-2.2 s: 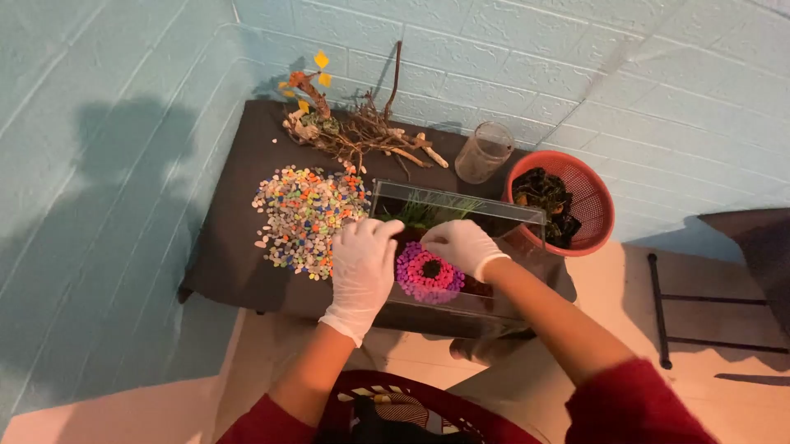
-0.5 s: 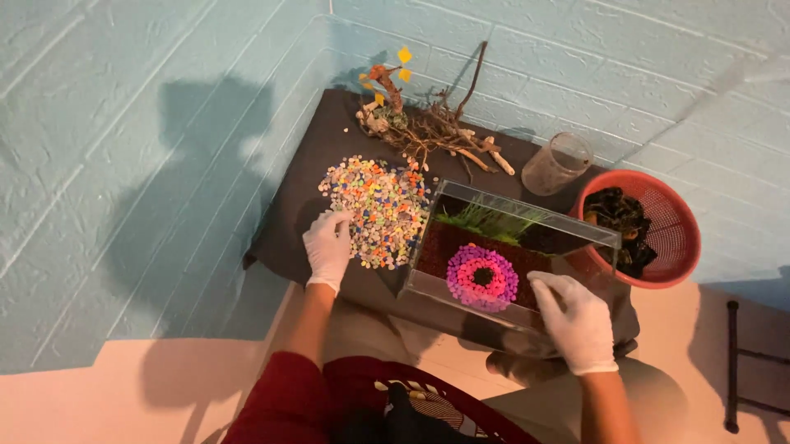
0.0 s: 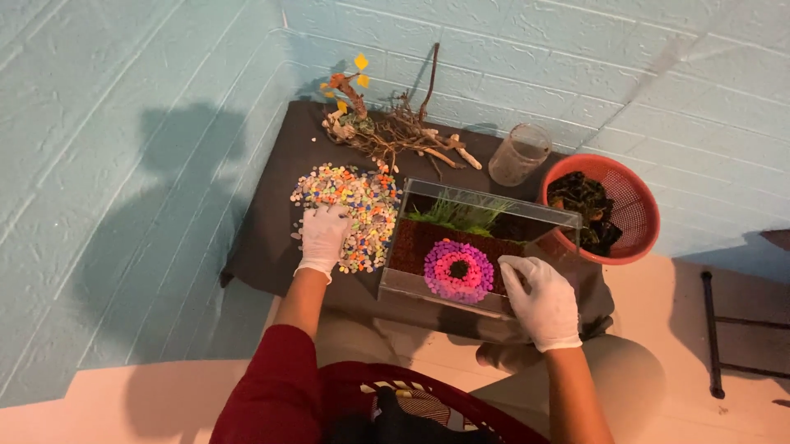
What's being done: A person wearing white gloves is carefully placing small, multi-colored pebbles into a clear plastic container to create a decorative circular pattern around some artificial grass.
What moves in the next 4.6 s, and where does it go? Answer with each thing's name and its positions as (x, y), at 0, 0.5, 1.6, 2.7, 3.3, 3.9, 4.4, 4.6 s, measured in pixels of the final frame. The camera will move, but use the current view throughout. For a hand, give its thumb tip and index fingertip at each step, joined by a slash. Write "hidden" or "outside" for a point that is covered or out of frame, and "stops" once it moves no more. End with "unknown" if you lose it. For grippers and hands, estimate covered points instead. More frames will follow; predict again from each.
small orange pebble: hidden (418, 234) hidden (453, 239) stops
left hand: (349, 216)/(346, 226) (424, 235)/(426, 227) (409, 237)/(402, 197) (349, 250)/(344, 251) (353, 255)/(350, 255) (435, 239)/(439, 234) (421, 235)/(423, 235) (407, 231)/(406, 210)
right hand: (501, 269)/(505, 267) (457, 255)/(453, 235) (455, 240)/(459, 247) (503, 269)/(504, 263) (503, 269)/(507, 264) (452, 250)/(446, 225) (474, 257)/(480, 251) (482, 240)/(480, 243)

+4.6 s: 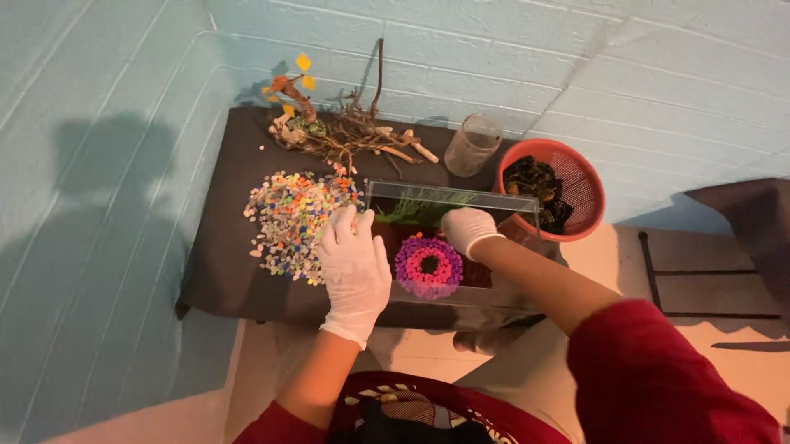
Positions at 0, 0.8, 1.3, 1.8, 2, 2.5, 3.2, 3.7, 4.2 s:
left hand: (375, 234)/(372, 213) (377, 234)/(375, 213) (378, 233)/(374, 213) (306, 248)/(306, 244) (325, 259)/(325, 254) (327, 250)/(322, 258) (429, 243)/(426, 237) (392, 233)/(397, 235) (390, 228)/(394, 237)
right hand: (448, 231)/(446, 233) (428, 233)/(432, 238) (432, 232)/(431, 237) (467, 253)/(465, 246) (466, 254)/(467, 252) (473, 252)/(474, 251) (432, 250)/(429, 229) (439, 231)/(437, 232) (435, 233)/(435, 235)

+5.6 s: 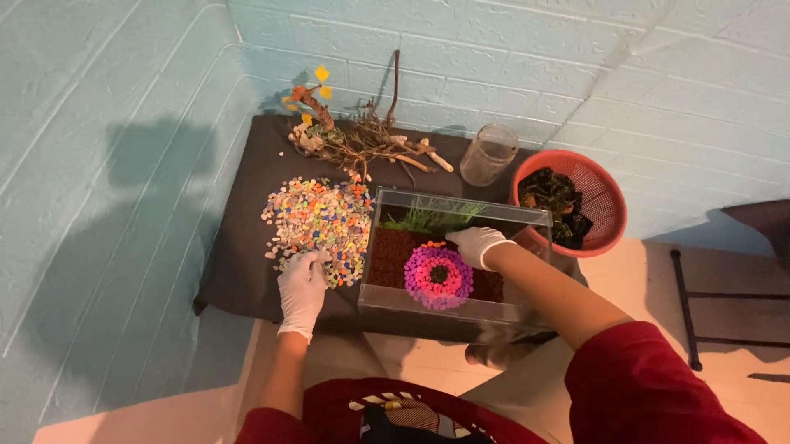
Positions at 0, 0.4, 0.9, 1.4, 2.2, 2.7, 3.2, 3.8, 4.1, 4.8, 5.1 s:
small orange pebble: hidden hidden hidden hidden (403, 232) (433, 248) hidden hidden hidden (449, 244) (449, 244)
left hand: (314, 260)/(324, 257) (317, 259)/(325, 256) (333, 254)/(334, 255) (330, 251)/(331, 256) (398, 234)/(399, 227) (410, 239)/(412, 233) (395, 241)/(405, 228) (393, 241)/(404, 228) (319, 231)/(327, 219) (341, 257)/(335, 261) (344, 259)/(340, 255)
right hand: (459, 247)/(446, 240) (458, 249)/(444, 247) (455, 245)/(447, 239) (453, 245)/(448, 240) (405, 248)/(402, 230) (433, 254)/(431, 246) (461, 244)/(467, 250) (457, 243)/(460, 253) (464, 242)/(466, 250) (460, 266)/(459, 260) (459, 266)/(459, 260)

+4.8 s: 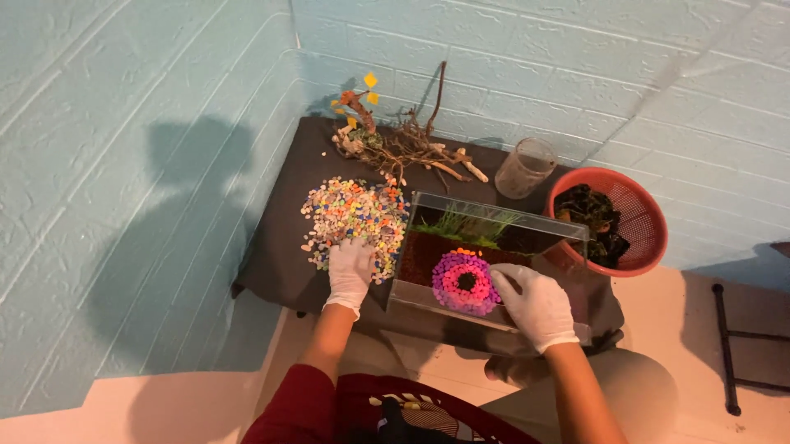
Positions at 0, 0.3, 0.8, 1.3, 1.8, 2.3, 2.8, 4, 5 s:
left hand: (373, 259)/(367, 261) (375, 261)/(372, 257) (393, 245)/(396, 232) (460, 260)/(462, 249) (465, 266)/(462, 259) (448, 252)/(458, 241) (404, 242)/(408, 218) (410, 241)/(416, 219) (405, 239)/(415, 223)
right hand: (493, 276)/(492, 270) (493, 275)/(492, 270) (504, 269)/(505, 277) (502, 271)/(506, 284) (467, 269)/(462, 251) (475, 273)/(479, 261) (495, 265)/(496, 268) (498, 268)/(481, 261) (490, 266)/(482, 259)

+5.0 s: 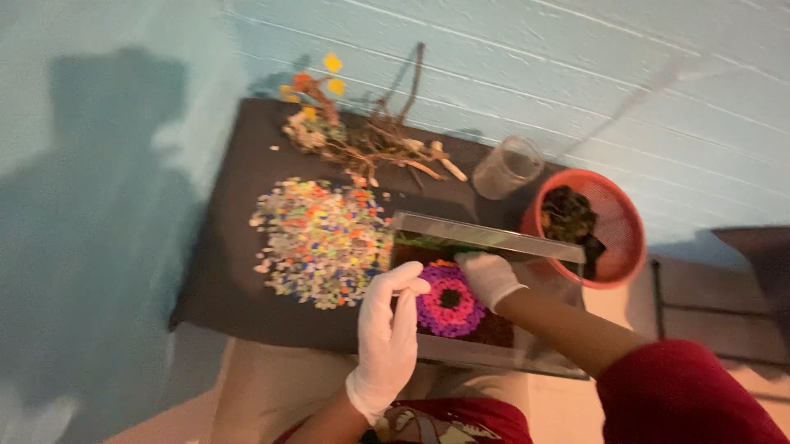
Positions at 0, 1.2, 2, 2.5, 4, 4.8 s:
left hand: (408, 292)/(418, 270) (320, 209)/(320, 202) (446, 282)/(445, 264) (429, 278)/(437, 273) (306, 221)/(297, 218) (434, 300)/(438, 293)
right hand: (473, 273)/(464, 265) (518, 310)/(505, 302) (484, 277)/(475, 275) (494, 273)/(484, 275) (521, 320)/(513, 309) (484, 317)/(476, 295)

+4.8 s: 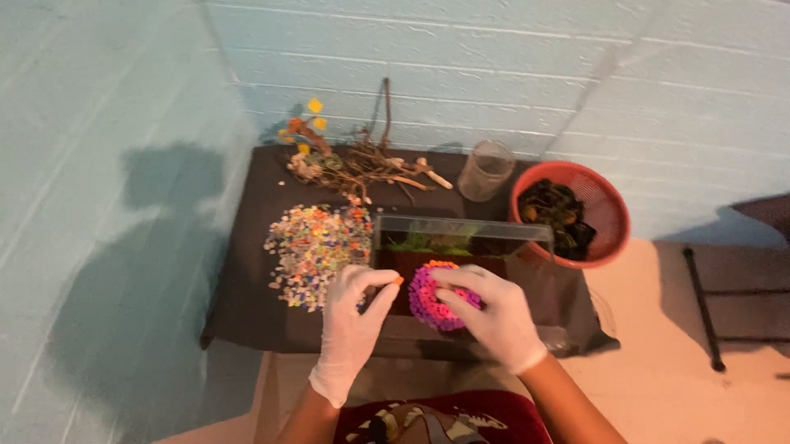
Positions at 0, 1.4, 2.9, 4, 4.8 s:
small orange pebble: (399, 280) hidden (444, 268) hidden hidden
left hand: (394, 285)/(398, 279) (301, 309)/(308, 314) (287, 268)/(290, 274) (412, 296)/(413, 282) (357, 265)/(354, 239)
right hand: (439, 294)/(430, 277) (469, 273)/(474, 276) (475, 292)/(474, 284) (418, 299)/(411, 295) (421, 258)/(421, 258)

